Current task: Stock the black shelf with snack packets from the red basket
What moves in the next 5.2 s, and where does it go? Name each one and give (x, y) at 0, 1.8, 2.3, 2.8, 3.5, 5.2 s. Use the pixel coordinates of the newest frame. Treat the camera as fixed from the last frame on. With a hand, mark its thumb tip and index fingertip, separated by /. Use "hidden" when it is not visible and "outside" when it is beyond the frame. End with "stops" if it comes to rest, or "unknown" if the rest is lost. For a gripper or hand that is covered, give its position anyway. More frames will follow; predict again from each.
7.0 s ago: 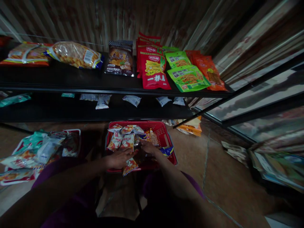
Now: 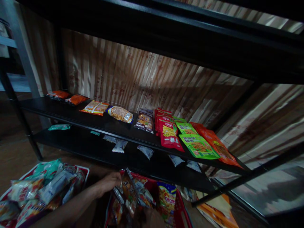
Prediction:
brown potato chip packet: (129, 191) (143, 190) (143, 192) (144, 200) (142, 200) (146, 181)
left hand: (123, 184)/(120, 183) (134, 185)/(133, 188) (137, 168)/(139, 173) (140, 176)/(141, 179) (140, 173)/(140, 176) (141, 188)/(141, 188)
right hand: (142, 217)/(140, 217) (153, 182)/(150, 180) (156, 179)/(150, 179) (160, 182)/(156, 183) (154, 184)/(151, 186) (157, 182)/(153, 183)

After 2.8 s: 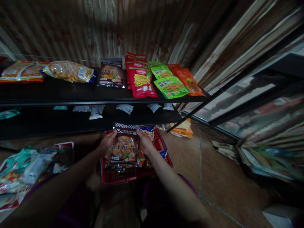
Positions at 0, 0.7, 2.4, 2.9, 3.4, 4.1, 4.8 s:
brown potato chip packet: (125, 146) (122, 147) (124, 133) (123, 133) (124, 134) (121, 135) (120, 138)
left hand: (118, 131)/(121, 132) (116, 129)/(117, 131) (118, 141)/(121, 140) (117, 140)/(123, 138) (117, 141)/(122, 141) (113, 135)/(116, 134) (111, 134)/(111, 137)
right hand: (136, 129)/(134, 131) (131, 133)/(130, 135) (133, 130)/(131, 132) (133, 131)/(131, 134) (134, 129)/(132, 129) (132, 128)/(132, 134) (132, 130)/(132, 137)

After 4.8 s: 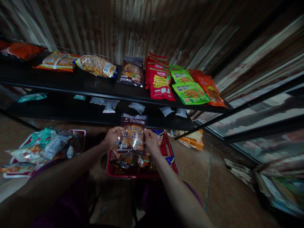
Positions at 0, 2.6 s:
brown potato chip packet: (133, 134) (126, 125)
right hand: (145, 129)/(143, 136) (140, 137)/(142, 138)

